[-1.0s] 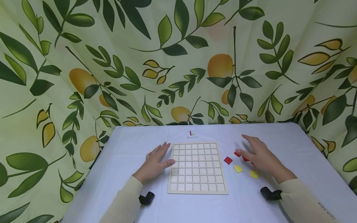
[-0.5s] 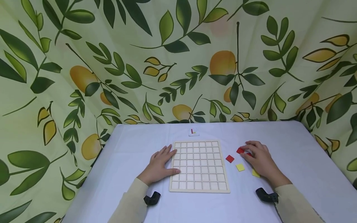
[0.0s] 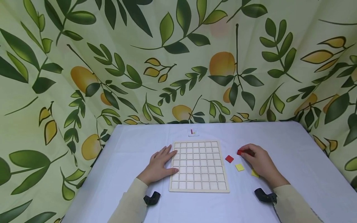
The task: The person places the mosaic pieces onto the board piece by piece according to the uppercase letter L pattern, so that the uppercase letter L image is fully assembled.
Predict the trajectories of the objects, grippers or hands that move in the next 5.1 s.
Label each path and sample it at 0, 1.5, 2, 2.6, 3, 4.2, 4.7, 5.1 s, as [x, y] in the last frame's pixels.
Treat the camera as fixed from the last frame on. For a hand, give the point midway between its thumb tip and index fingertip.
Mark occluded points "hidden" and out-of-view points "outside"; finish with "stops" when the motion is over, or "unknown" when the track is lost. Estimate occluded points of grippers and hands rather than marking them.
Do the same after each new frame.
red square tile: [240, 152] [190, 148] stops
right hand: [243, 154] [192, 148] [191, 151] [190, 151] [196, 140] [233, 143] [230, 159] [230, 160]

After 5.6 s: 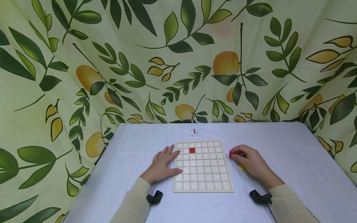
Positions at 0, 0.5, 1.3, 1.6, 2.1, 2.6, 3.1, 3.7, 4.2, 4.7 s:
red square tile: [232, 155] [223, 154] [199, 157] [195, 157] stops
right hand: [234, 156] [225, 155] [200, 158] [196, 158] [195, 156] [195, 157] [193, 156] [205, 142] [222, 141] [244, 139]

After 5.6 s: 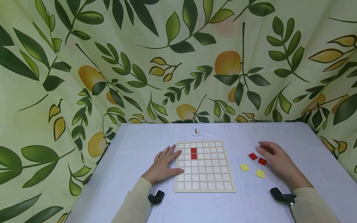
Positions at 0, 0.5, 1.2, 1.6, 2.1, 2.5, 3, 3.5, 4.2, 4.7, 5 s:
red square tile: [253, 156] [252, 156] [249, 155] [241, 153] [223, 157] [208, 160] [196, 163] stops
right hand: [261, 146] [257, 157] [252, 157] [243, 155] [225, 158] [210, 161] [198, 163] [196, 163] [195, 163] [203, 156] [214, 152]

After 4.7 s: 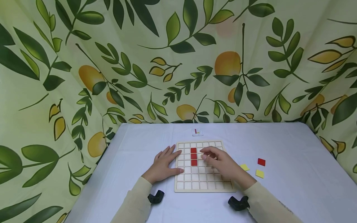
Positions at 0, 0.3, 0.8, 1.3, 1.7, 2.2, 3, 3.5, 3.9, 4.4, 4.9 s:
red square tile: [262, 162] [262, 162] [262, 162] [262, 162] [262, 162] [262, 160] [240, 162] [220, 165] [206, 168] [196, 169] [194, 169]
right hand: [203, 156] [214, 152] [238, 147] [266, 144] [263, 154] [263, 162] [241, 162] [222, 166] [208, 169] [197, 170] [197, 171]

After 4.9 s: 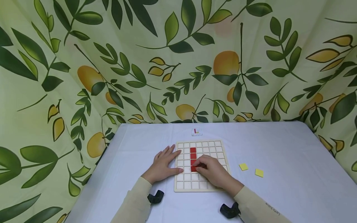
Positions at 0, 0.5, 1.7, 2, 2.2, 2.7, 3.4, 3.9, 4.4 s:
yellow square tile: [243, 167] [243, 167] [243, 167] [243, 167] [243, 167] [243, 167] [243, 165] [237, 163] [220, 167]
right hand: [196, 170] [196, 173] [220, 149] [236, 149] [245, 148] [243, 161] [245, 168] [240, 164] [221, 167]

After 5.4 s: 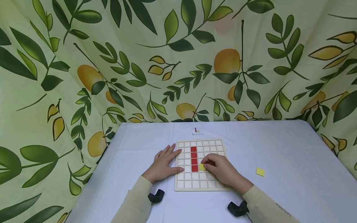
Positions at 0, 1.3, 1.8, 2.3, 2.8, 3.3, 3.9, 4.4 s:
yellow square tile: [261, 172] [261, 172] [261, 172] [261, 172] [258, 168] [256, 165] [238, 166] [220, 168]
right hand: [204, 168] [225, 155] [253, 150] [255, 158] [259, 171] [256, 168] [238, 167] [221, 169]

